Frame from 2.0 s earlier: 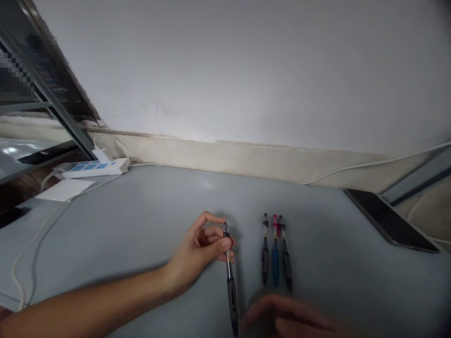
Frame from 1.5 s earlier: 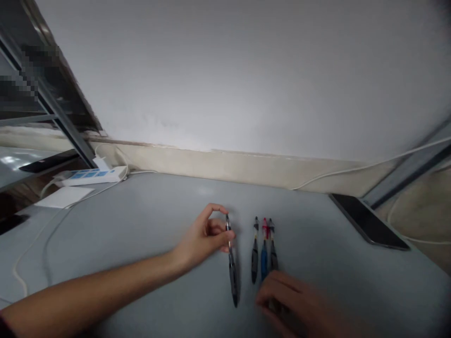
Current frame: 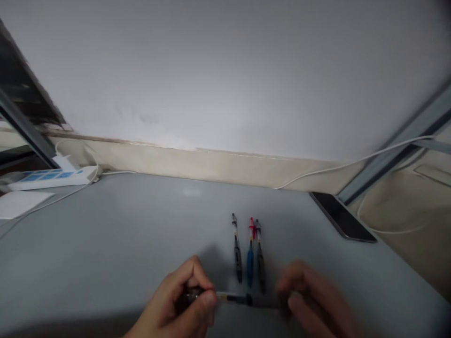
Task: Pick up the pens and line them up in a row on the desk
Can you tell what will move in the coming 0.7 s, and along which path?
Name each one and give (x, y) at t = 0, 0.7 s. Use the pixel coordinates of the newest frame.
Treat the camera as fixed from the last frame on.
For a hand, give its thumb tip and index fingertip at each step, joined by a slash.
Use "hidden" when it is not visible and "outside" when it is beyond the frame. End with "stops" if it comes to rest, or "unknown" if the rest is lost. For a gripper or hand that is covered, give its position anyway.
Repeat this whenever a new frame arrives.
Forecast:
black gel pen with grey grip: (243, 300) (242, 321)
left hand: (217, 286)/(204, 304) (218, 303)/(204, 312)

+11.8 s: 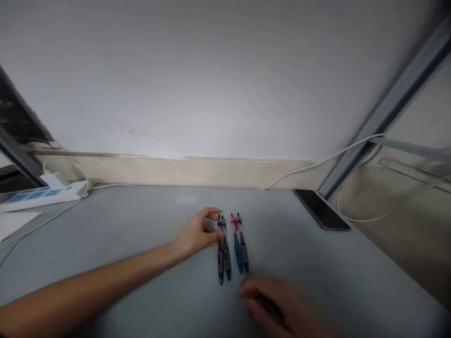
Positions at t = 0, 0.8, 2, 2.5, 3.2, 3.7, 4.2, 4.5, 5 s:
red and blue pen: (237, 243) (237, 240) (230, 301) (234, 314) (236, 306) (234, 302) (234, 301) (233, 299) (257, 283)
left hand: (227, 236)/(221, 213) (209, 290)/(215, 269) (205, 292)/(198, 298) (208, 308)/(198, 314) (211, 308)/(200, 309) (212, 303)/(199, 306) (210, 299)/(199, 303) (206, 293)/(198, 304) (197, 276)/(189, 292)

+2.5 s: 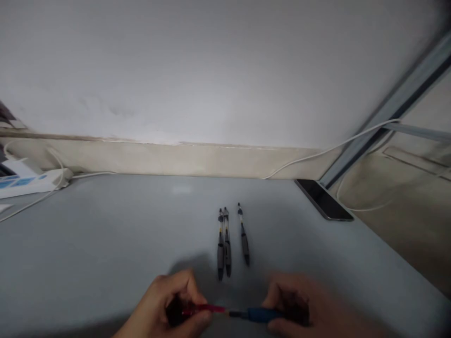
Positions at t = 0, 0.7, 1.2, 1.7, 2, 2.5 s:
red and blue pen: (238, 314) (240, 305) (238, 302) (238, 300) (237, 298) (264, 281)
left hand: (209, 309)/(198, 316) (213, 311)/(200, 312) (213, 306)/(199, 309) (211, 301)/(198, 305) (206, 295)/(197, 306) (197, 278)/(187, 293)
right hand: (270, 331)/(274, 323) (269, 327)/(274, 312) (259, 295)/(272, 324) (264, 310)/(269, 307) (259, 291)/(274, 316) (297, 280)/(303, 281)

